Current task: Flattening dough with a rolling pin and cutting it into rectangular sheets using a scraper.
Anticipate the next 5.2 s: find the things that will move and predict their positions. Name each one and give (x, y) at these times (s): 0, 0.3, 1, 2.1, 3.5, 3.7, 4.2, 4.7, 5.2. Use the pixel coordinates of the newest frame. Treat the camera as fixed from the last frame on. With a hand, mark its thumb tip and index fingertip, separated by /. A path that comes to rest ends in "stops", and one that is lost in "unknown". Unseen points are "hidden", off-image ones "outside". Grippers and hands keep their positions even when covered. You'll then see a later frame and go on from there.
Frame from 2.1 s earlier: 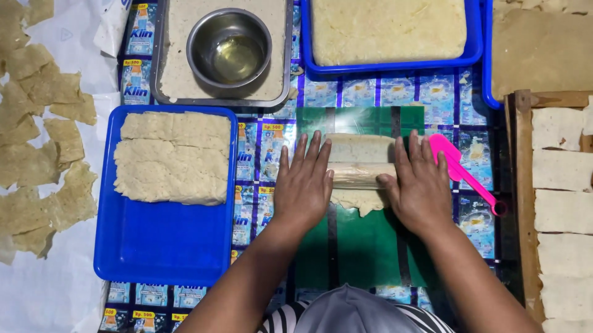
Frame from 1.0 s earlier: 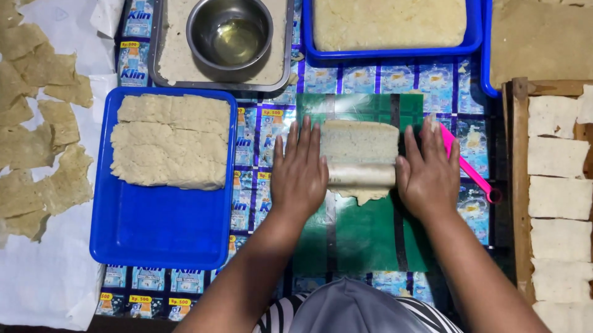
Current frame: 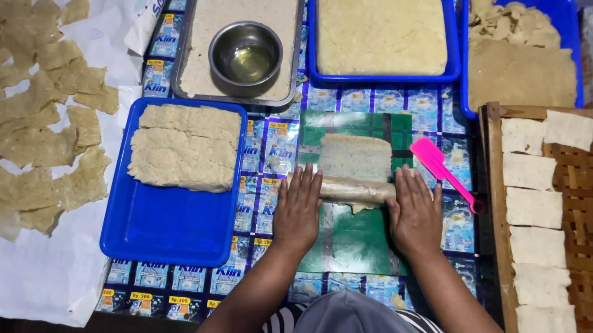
plastic-wrapped rolling pin: (356, 191) (358, 193) (334, 260) stops
pink plastic scraper: (445, 173) (447, 176) (446, 154) (407, 160) (427, 183) (436, 194) (432, 193) (406, 192) (378, 191)
left hand: (320, 199)/(320, 172) (353, 206)/(348, 178) (315, 268)/(319, 248) stops
right hand: (389, 199)/(398, 170) (444, 176)/(437, 166) (450, 160)/(445, 149) (401, 160)/(392, 154) (422, 181)/(418, 178) (430, 195)/(424, 191) (427, 196)/(415, 188) (395, 192)/(390, 184) (363, 195)/(362, 184)

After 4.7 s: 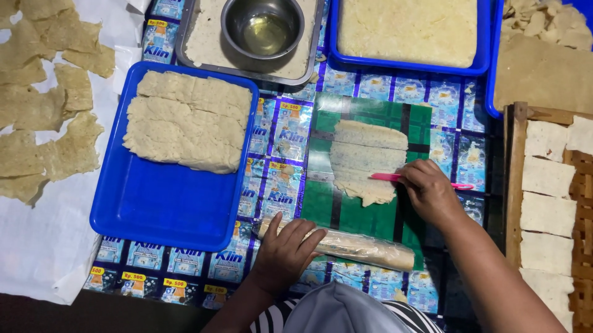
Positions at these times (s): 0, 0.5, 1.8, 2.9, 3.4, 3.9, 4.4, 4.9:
plastic-wrapped rolling pin: (337, 244) (335, 245) (332, 256) (329, 258) (329, 259) (333, 263) stops
pink plastic scraper: (417, 181) (392, 178) (415, 206) (389, 235) (358, 210) (410, 204) (411, 204) (410, 192)
large ragged dough offcut: hidden (363, 190) (363, 190) (363, 190) (317, 206) stops
left hand: (317, 253)/(322, 232) (318, 252)/(321, 234) (315, 263)/(318, 244) (313, 265)/(316, 246) (314, 268)/(318, 248) (321, 272)/(318, 251) stops
right hand: (401, 181)/(397, 172) (369, 182)/(370, 170) (414, 200)/(421, 201) (384, 214)/(385, 221) (352, 203)/(356, 199) (411, 190)/(420, 191) (409, 191)/(419, 189) (407, 178)/(418, 177)

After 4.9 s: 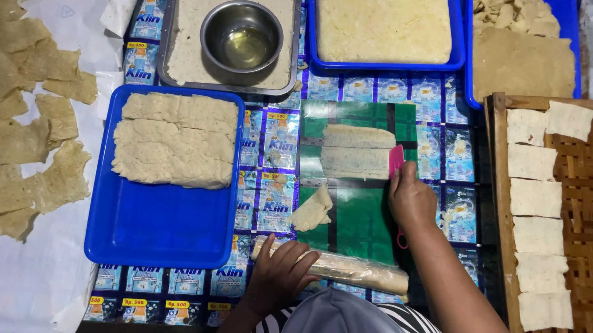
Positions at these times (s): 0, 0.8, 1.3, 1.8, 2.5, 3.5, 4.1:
plastic-wrapped rolling pin: (332, 265) (328, 268) (305, 286) (302, 286) (309, 283) (306, 283) (316, 279)
pink plastic scraper: (398, 189) (386, 168) (345, 195) (343, 194) (343, 177) (435, 203) (406, 202)
left hand: (321, 276)/(315, 255) (316, 281)/(313, 258) (298, 298)/(293, 275) (299, 295)/(293, 274) (293, 280)/(294, 273) (298, 292)/(291, 274) (314, 287)/(298, 265)
right hand: (394, 176)/(405, 174) (387, 150)/(395, 153) (345, 184)/(354, 182) (344, 180)/(353, 180) (342, 162)/(352, 161) (434, 200)/(431, 193) (405, 190)/(412, 192)

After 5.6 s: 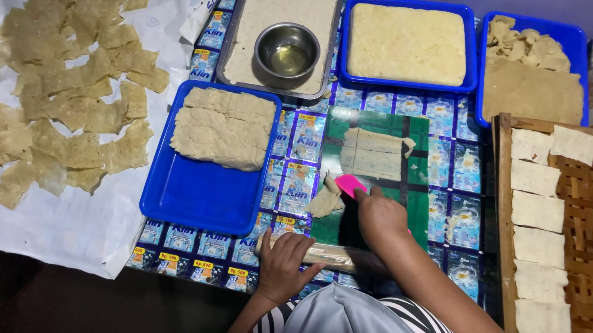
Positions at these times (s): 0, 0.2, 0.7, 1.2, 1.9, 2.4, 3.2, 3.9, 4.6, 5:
plastic-wrapped rolling pin: (325, 256) (324, 256) (325, 255) (327, 256) (329, 253) (342, 260) (350, 263) stops
pink plastic scraper: (366, 198) (365, 195) (367, 183) (393, 144) (451, 154) (443, 168) (419, 194) (404, 189) (407, 191) (416, 198)
small dough trimming strip: (394, 140) (394, 140) (394, 140) (360, 132) (414, 131) stops
left hand: (325, 263)/(313, 242) (324, 263)/(313, 242) (323, 263)/(312, 242) (324, 264)/(313, 243) (326, 259)/(314, 239) (337, 260)/(327, 243) (355, 209)/(357, 196) (382, 160)/(386, 164) stops
right hand: (370, 210)/(357, 193) (369, 206)/(357, 188) (370, 191)/(359, 173) (393, 149)/(389, 149) (452, 158)/(461, 157) (443, 171)/(451, 172) (418, 189)/(417, 194) (397, 187)/(405, 190) (394, 190)/(403, 193) (412, 195)/(410, 198)

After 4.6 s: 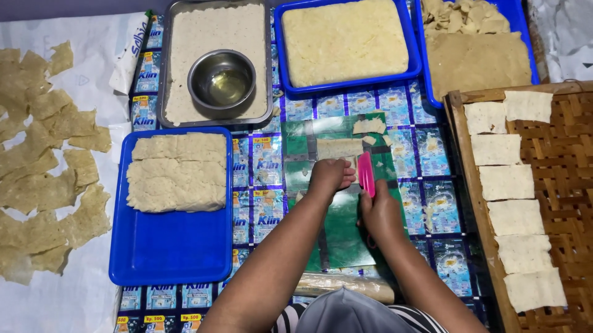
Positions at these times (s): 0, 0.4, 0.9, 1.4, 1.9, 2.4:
pink plastic scraper: (370, 191) (380, 197) (369, 197) (367, 193) (355, 193) (348, 193)
thin flattened dough sheet: (353, 168) (353, 168) (354, 173) (353, 172) (340, 172) (326, 171)
left hand: (343, 159)/(349, 165) (344, 160)/(350, 165) (358, 168)/(353, 167) (351, 168)/(348, 165) (333, 165)/(332, 163) (314, 165)/(313, 164)
right hand: (357, 194)/(367, 194) (375, 195)/(375, 198) (357, 198)/(363, 200) (362, 191)/(363, 198) (351, 190)/(352, 196) (345, 191)/(344, 198)

